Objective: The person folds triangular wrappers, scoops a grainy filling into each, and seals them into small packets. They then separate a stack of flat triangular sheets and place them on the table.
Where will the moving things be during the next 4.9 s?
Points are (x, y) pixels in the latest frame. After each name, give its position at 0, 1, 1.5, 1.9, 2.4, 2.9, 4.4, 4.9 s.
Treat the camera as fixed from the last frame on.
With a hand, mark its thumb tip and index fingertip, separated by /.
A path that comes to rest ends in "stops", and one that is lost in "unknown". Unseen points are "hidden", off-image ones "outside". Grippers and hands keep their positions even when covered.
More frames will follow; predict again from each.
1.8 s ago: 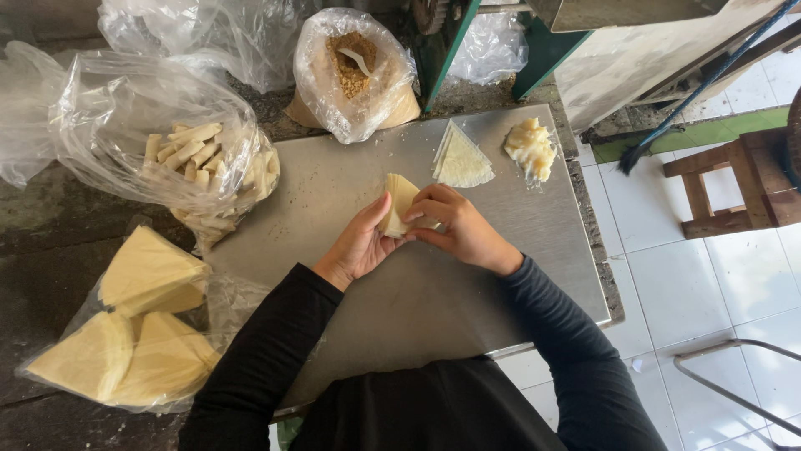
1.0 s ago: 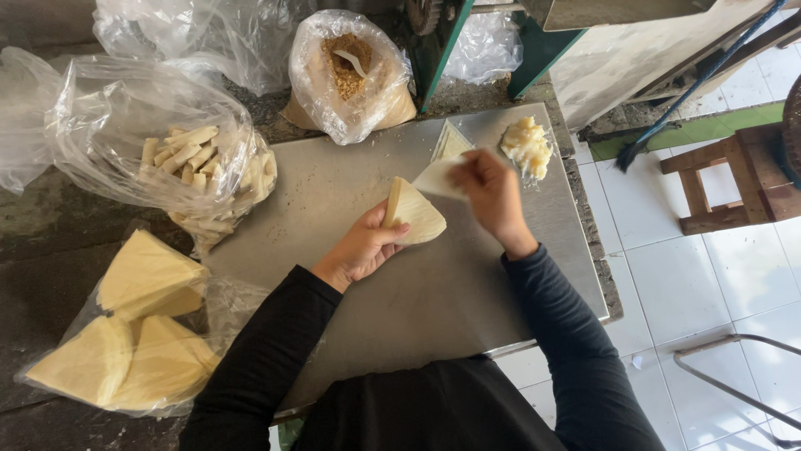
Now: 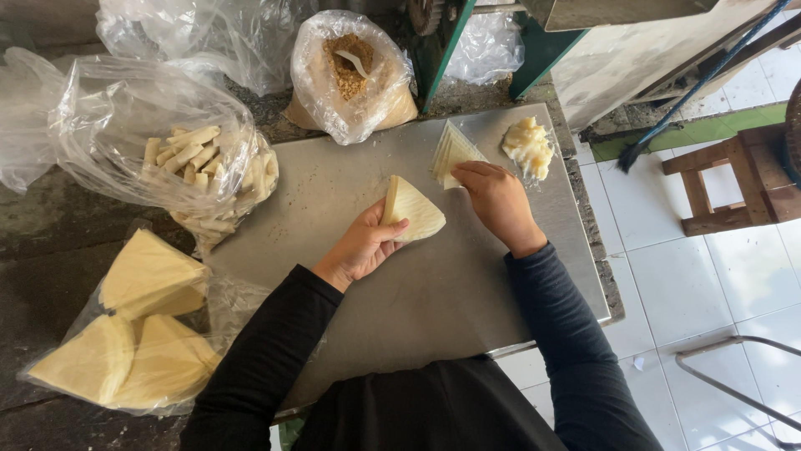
thin triangular wrapper sheet: hidden hidden hidden hidden hidden (411, 207) (468, 188) (468, 187)
left hand: (406, 222)/(413, 195) (407, 224)/(416, 196) (407, 223)/(415, 196) (406, 221)/(413, 195) (391, 199)/(416, 195) (377, 189)/(416, 200) (402, 205)/(412, 187) (403, 205)/(414, 188)
right hand: (466, 183)/(455, 172) (474, 159)/(468, 153) (480, 182)/(460, 171) (481, 189)/(460, 179) (439, 212)/(440, 185) (421, 246)/(415, 227) (476, 193)/(467, 185) (476, 203)/(466, 196)

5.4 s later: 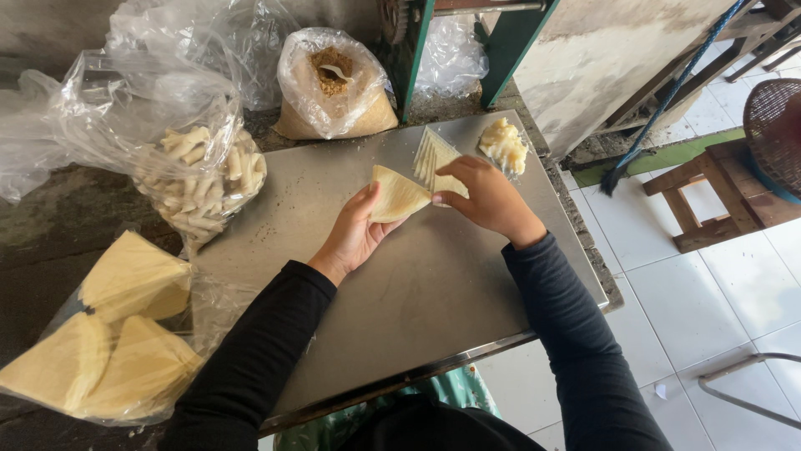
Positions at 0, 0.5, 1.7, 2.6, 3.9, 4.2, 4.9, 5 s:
thin triangular wrapper sheet: hidden (402, 200) (470, 146) (452, 176) (454, 174) (454, 174) hidden hidden
thin triangular wrapper sheet: hidden hidden hidden hidden (406, 199) (410, 200) (452, 185) (451, 185)
left hand: (375, 183)/(400, 183) (373, 182)/(412, 192) (398, 199)/(409, 183) (394, 197)/(404, 184) (411, 230)/(417, 195) (413, 229)/(418, 197) (396, 209)/(400, 179) (396, 208)/(401, 181)
right hand: (436, 203)/(439, 176) (416, 226)/(410, 211) (472, 146)/(468, 144) (459, 195)/(456, 191) (417, 229)/(408, 213) (419, 220)/(414, 210) (461, 191)/(458, 189) (463, 193)/(458, 191)

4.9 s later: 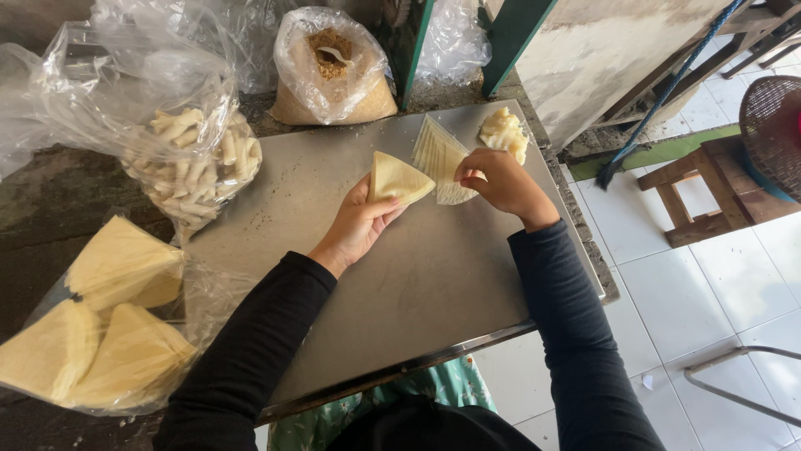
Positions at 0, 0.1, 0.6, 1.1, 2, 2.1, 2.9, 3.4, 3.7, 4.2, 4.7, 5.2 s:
stack of triangular wrappers: (398, 180) (399, 181) (402, 182) (402, 189) (401, 184) (402, 190) (401, 180) (406, 184) (402, 187) (404, 192) (413, 193) (405, 186)
thin triangular wrapper sheet: hidden hidden hidden (410, 186) (411, 192) (410, 187) (459, 175) (464, 174) (464, 174) (464, 174) (464, 174) hidden
thin triangular wrapper sheet: hidden hidden hidden hidden hidden hidden hidden hidden (409, 183) (410, 188) (453, 152) (459, 184)
left hand: (396, 199)/(400, 168) (396, 198)/(401, 170) (399, 200)/(404, 171) (408, 222)/(413, 178) (406, 199)/(417, 184) (406, 198)/(417, 184) (388, 182)/(401, 167) (386, 179)/(407, 171) (407, 209)/(418, 181) (407, 220)/(417, 184) (402, 201)/(412, 179) (395, 192)/(405, 172)
right hand: (463, 181)/(459, 179) (464, 184)/(459, 181) (461, 197)/(454, 190) (420, 223)/(416, 193) (416, 215)/(416, 199) (419, 203)/(417, 195) (468, 194)/(462, 188) (449, 206)/(449, 189) (418, 221)/(410, 200) (420, 213)/(413, 203) (472, 144)/(466, 138) (471, 197)/(463, 193)

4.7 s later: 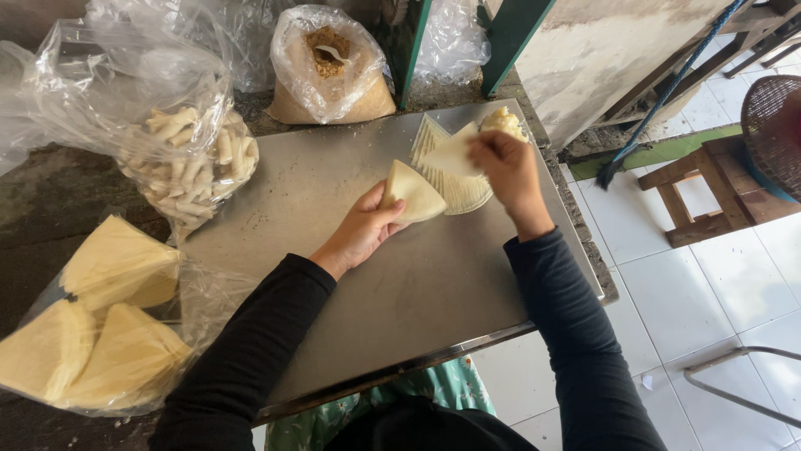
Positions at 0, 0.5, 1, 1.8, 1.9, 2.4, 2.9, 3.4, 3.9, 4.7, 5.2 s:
thin triangular wrapper sheet: (452, 153) (458, 186) (464, 189) (461, 188) (462, 188) (464, 190) (464, 190) (464, 190) hidden hidden hidden
thin triangular wrapper sheet: hidden hidden hidden hidden hidden hidden (407, 196) (455, 152) (465, 194) (478, 196) (478, 196)
left hand: (401, 202)/(412, 181) (394, 193)/(405, 173) (394, 194)/(405, 174) (397, 196)/(406, 175) (397, 196)/(407, 175) (393, 187)/(410, 177) (406, 204)/(414, 185) (399, 202)/(409, 182) (397, 201)/(406, 179) (383, 182)/(407, 180) (376, 178)/(418, 192)
right hand: (471, 146)/(465, 140) (470, 198)/(462, 195) (481, 167)/(474, 162) (470, 211)/(463, 208) (471, 212)/(462, 209) (453, 215)/(446, 195) (421, 210)/(417, 203) (472, 150)/(466, 147) (476, 217)/(464, 203) (457, 226)/(455, 203) (416, 224)/(407, 208)

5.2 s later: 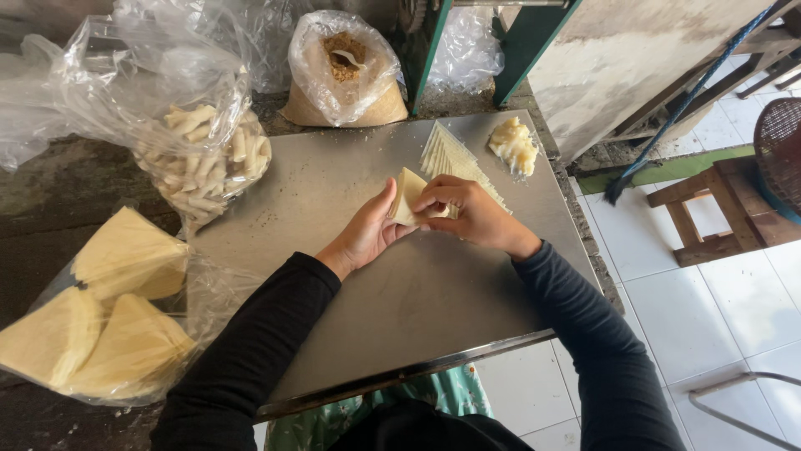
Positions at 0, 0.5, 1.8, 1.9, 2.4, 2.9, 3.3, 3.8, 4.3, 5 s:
stack of triangular wrappers: (408, 198) (410, 198) (411, 197) (411, 197) (411, 196) (411, 191) (413, 197) (426, 197) (422, 201) (411, 195)
thin triangular wrapper sheet: (414, 193) (417, 195) (420, 194) (420, 194) (420, 193) (425, 201) (428, 191) (472, 173) (496, 170) (501, 164)
left hand: (388, 177)/(429, 192) (395, 183)/(424, 190) (414, 226)/(428, 189) (414, 225)/(427, 188) (417, 222)/(427, 188) (411, 201)/(426, 189) (409, 201)/(423, 186) (414, 201)/(428, 185) (407, 201)/(423, 189) (396, 195)/(411, 182)
right hand: (426, 224)/(418, 208) (426, 222)/(422, 214) (424, 224)/(418, 215) (423, 220)/(419, 215) (422, 214)/(421, 209) (415, 215)/(415, 198) (424, 201)/(423, 191) (461, 160)/(450, 156) (480, 153)/(465, 151) (506, 155)/(490, 149)

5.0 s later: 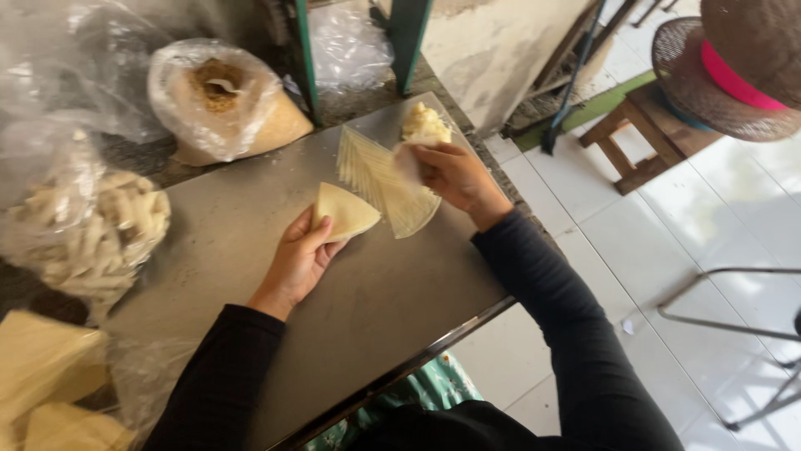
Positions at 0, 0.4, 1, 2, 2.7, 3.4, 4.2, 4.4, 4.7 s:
stack of triangular wrappers: (343, 213) (340, 216) (338, 218) (327, 213) (333, 214) (341, 212) stops
thin triangular wrapper sheet: (408, 167) (395, 214) (384, 211) (384, 211) (384, 211) hidden hidden hidden hidden
thin triangular wrapper sheet: hidden hidden hidden (333, 209) (339, 206) (401, 209) stops
left hand: (326, 218)/(339, 200) (323, 220)/(340, 204) (308, 212)/(338, 201) (330, 226)/(341, 202) (326, 222)/(337, 201) stops
right hand: (424, 149)/(408, 147) (412, 217)/(393, 203) (388, 242)/(381, 214) (345, 240)/(339, 227) (340, 216)/(342, 208) (410, 195)/(400, 189) (418, 231)/(396, 220) (419, 233)/(397, 222) (421, 239)/(398, 223)

